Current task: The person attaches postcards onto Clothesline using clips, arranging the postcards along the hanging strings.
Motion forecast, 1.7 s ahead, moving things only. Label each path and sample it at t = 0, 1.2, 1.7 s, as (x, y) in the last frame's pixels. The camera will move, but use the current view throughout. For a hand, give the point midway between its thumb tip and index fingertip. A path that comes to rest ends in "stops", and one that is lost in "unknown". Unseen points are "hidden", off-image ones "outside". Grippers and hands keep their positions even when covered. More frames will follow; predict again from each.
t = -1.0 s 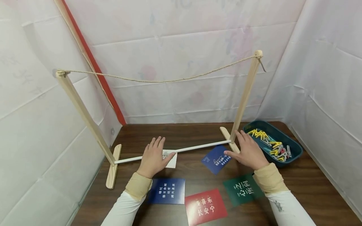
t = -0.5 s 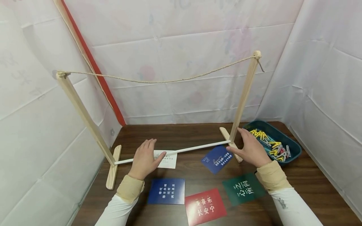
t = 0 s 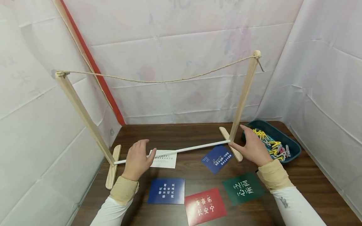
left hand: (146, 146) (130, 142) (124, 141)
right hand: (232, 135) (235, 126) (236, 122)

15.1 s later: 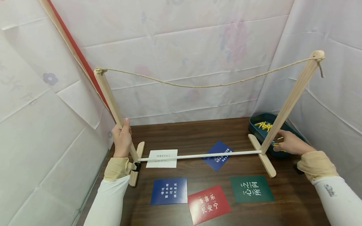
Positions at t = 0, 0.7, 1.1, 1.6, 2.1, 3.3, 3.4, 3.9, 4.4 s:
dark teal basket of clips: (277, 134) (277, 135) (278, 135) (281, 139) (284, 144) (287, 148) stops
right hand: (270, 142) (268, 146) (270, 147) (270, 152) (272, 157) (274, 159) (274, 157) (278, 149) unknown

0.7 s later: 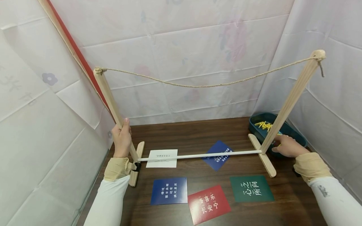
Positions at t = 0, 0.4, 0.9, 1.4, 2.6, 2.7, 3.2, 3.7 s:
dark teal basket of clips: (277, 134) (279, 135) (281, 139) (285, 144) (287, 148) stops
right hand: (268, 145) (270, 147) (270, 152) (272, 157) (274, 158) (274, 157) (278, 149) unknown

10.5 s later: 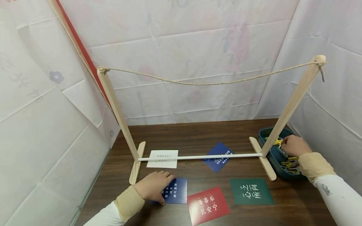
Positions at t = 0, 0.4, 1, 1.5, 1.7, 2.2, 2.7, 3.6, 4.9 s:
navy postcard with four lines of white text: (170, 191) (170, 191) (170, 187) (170, 187) (169, 187) (168, 185) (169, 176) (160, 148) (152, 131)
small teal clip: hidden hidden hidden (288, 140) (287, 139) (289, 138) (291, 136) (290, 134) (274, 129)

